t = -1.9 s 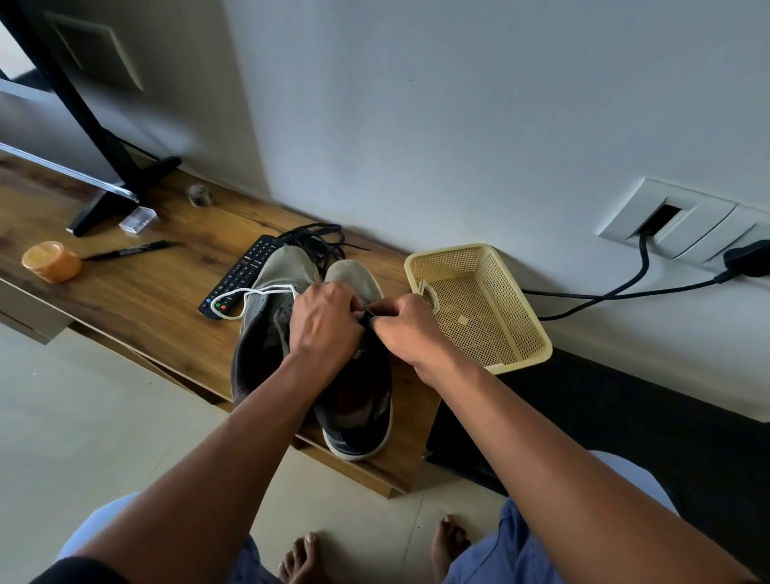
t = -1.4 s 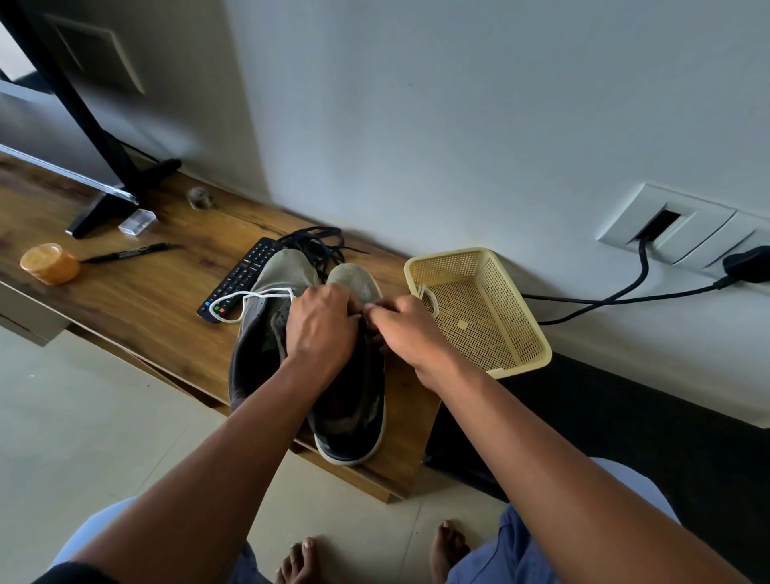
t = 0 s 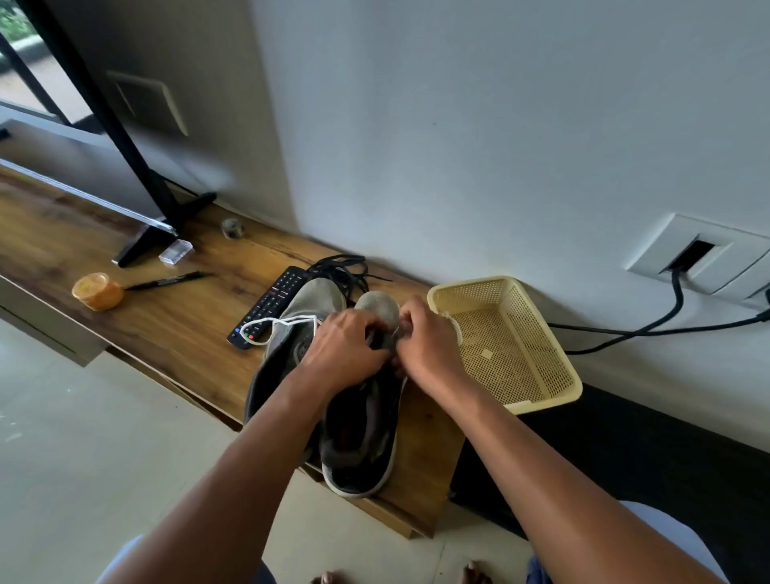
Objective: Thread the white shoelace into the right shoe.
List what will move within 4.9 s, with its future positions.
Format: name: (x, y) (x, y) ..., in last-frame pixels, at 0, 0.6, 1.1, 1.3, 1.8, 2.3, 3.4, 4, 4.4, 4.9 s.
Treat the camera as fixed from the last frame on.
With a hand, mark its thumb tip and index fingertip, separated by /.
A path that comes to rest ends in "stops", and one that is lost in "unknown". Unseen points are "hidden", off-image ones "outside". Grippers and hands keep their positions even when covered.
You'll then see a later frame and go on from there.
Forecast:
white shoelace: (283, 320) (402, 311) (369, 288) (373, 283) (315, 315) (344, 293) (392, 189) (387, 156) (382, 157) (358, 174)
grey and black right shoe: (361, 403) (368, 395) (370, 394) (370, 394) (370, 394) (377, 394) (378, 390) (376, 384) stops
left hand: (390, 348)/(394, 325) (399, 331)/(394, 291) (397, 295)/(384, 236) (397, 297)/(386, 236) (415, 304)/(397, 238) (408, 355)/(387, 361) (413, 370)/(391, 363) (417, 369)/(396, 360) (411, 361)/(394, 340) (414, 366)/(395, 357)
right hand: (406, 331)/(398, 323) (457, 218)/(452, 221) (395, 270)/(395, 250) (403, 269)/(400, 258) (390, 261)/(395, 256) (405, 239)/(397, 242) outside outside outside outside

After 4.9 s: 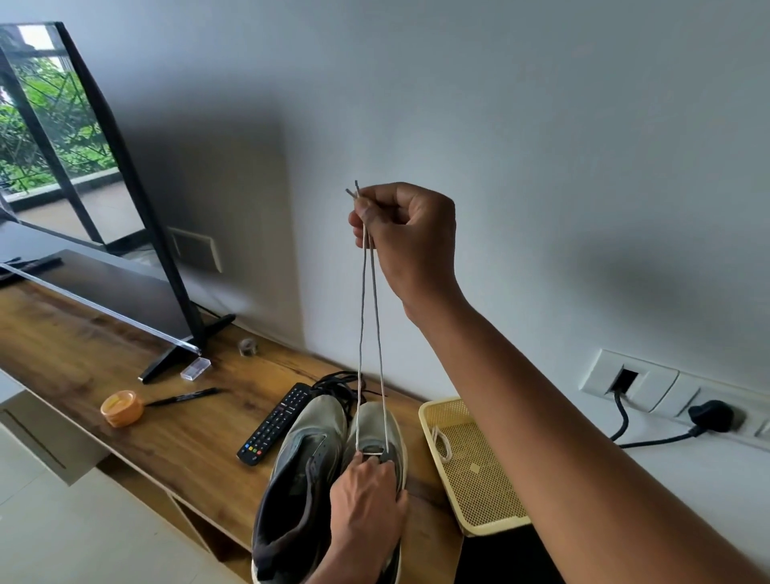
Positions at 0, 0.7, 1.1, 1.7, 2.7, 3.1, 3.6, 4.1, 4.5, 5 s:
white shoelace: (369, 337) (373, 336) (377, 333) (394, 400) (377, 430) (366, 426) (356, 426) stops
left hand: (409, 481)/(392, 473) (409, 482)/(391, 470) (409, 479)/(393, 470) (376, 420)/(373, 426) (334, 401)/(328, 382) (349, 426)/(344, 414) (388, 489)/(356, 458) (375, 488)/(349, 461) (373, 485)/(337, 482) (373, 485)/(342, 476)
right hand: (368, 208)/(358, 206) (368, 204)/(365, 203) (372, 205)/(373, 199) (377, 311)/(378, 304) (386, 397)/(386, 393) (385, 410)/(377, 402) (365, 442)/(378, 423) (370, 440)/(374, 435) (359, 449)/(361, 439) (355, 450)/(354, 442)

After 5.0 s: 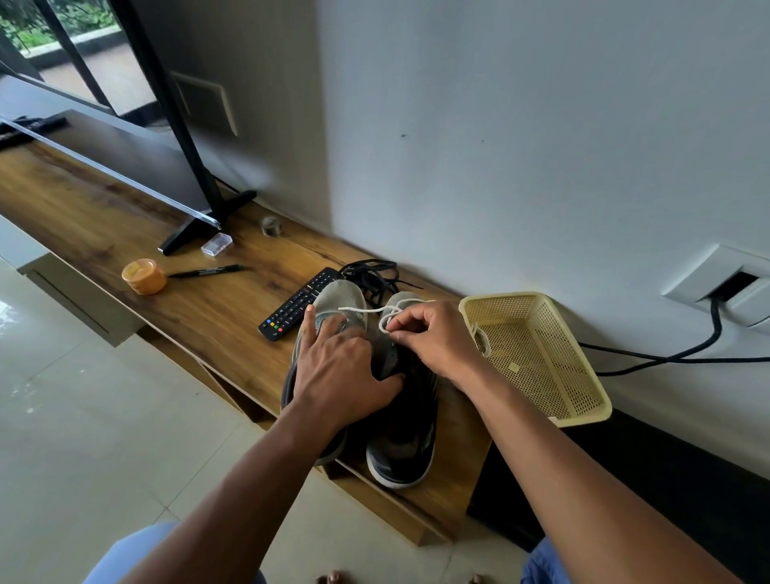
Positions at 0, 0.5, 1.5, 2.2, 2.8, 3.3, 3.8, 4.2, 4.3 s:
left hand: (407, 372)/(372, 361) (412, 364)/(377, 350) (373, 336)/(385, 332) (379, 335)/(387, 330) (386, 345)/(398, 345) (393, 345)/(402, 340) (387, 349)/(389, 345) (388, 342)/(387, 343) (389, 342)/(387, 344)
right hand: (388, 337)/(387, 329) (414, 326)/(414, 319) (401, 342)/(397, 340) (391, 342)/(391, 340) (395, 342)/(399, 351) (394, 346)/(395, 343) (399, 349)/(401, 337) (396, 350)/(396, 341) (395, 349)/(399, 348)

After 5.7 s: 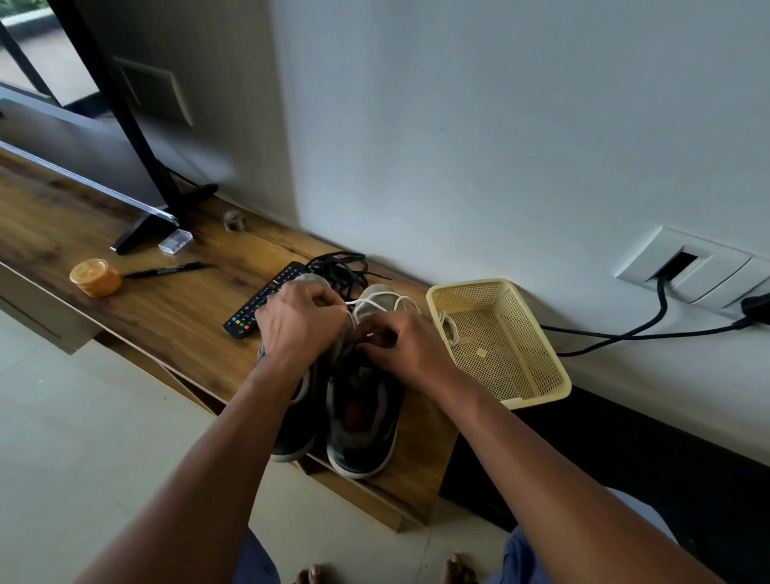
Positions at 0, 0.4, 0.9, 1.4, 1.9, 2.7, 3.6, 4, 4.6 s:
white shoelace: (367, 303) (323, 321) (342, 315) (358, 310) (359, 304) (366, 303) (381, 299) (361, 306) (380, 300)
left hand: (340, 311)/(349, 306) (172, 253)/(166, 240) unknown
right hand: (359, 348)/(355, 337) (362, 353)/(354, 348) (353, 354)/(351, 346) (383, 320)/(373, 312) (376, 320)/(378, 313) (393, 292)/(381, 287) (403, 293)/(386, 278) (414, 288)/(401, 276) (399, 287)/(386, 276)

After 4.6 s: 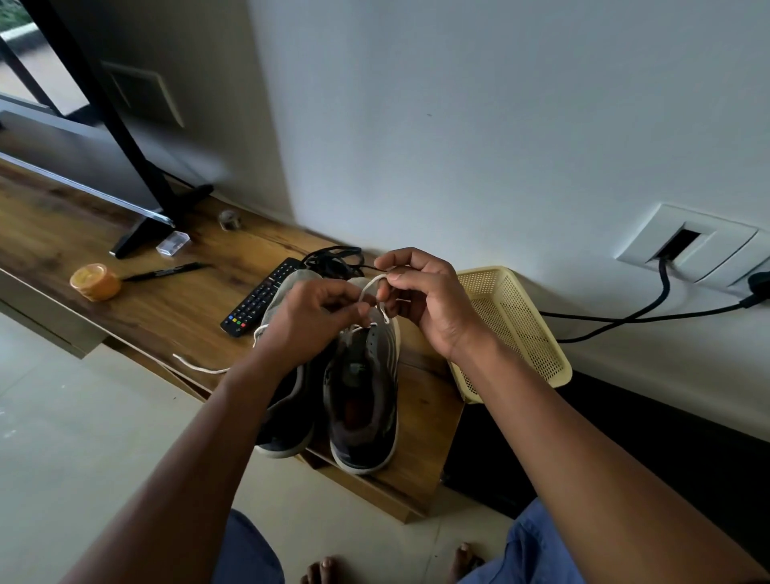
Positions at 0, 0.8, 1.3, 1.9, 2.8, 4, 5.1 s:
white shoelace: (371, 293) (341, 299) (356, 319) (265, 330) (262, 329) (264, 328) (267, 324)
left hand: (367, 309)/(373, 300) (291, 250)/(292, 249) (350, 305)/(348, 302) (366, 330)/(365, 329) (372, 331)/(371, 330) (365, 335)/(372, 327) (359, 338)/(364, 320)
right hand: (390, 279)/(376, 268) (373, 291)/(363, 280) (348, 345)/(379, 342) (398, 349)/(377, 346) (407, 347)/(380, 337) (390, 346)/(377, 339) (384, 346)/(379, 345)

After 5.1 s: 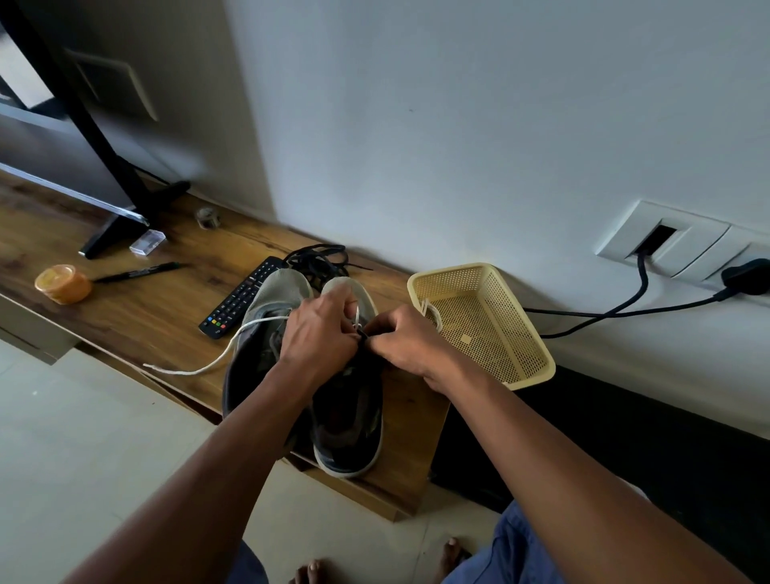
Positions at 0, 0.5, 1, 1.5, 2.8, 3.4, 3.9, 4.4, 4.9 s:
white shoelace: (248, 325) (247, 326) (247, 326) (249, 324) (244, 328) (247, 327) (246, 327) (355, 314) (378, 311)
left hand: (343, 338)/(348, 320) (358, 337)/(351, 313) (350, 336)/(350, 322) (346, 340)/(343, 331) (337, 334)/(333, 328) (340, 333)/(339, 330) (354, 327)/(368, 313) (371, 347)/(365, 319) (368, 344)/(364, 319)
right hand: (369, 345)/(364, 345) (370, 344)/(366, 338) (374, 344)/(367, 338) (374, 346)/(366, 343) (358, 338)/(360, 334) (361, 337)/(362, 334) (363, 320)/(370, 333) (418, 257)/(416, 264) (542, 101)/(550, 107)

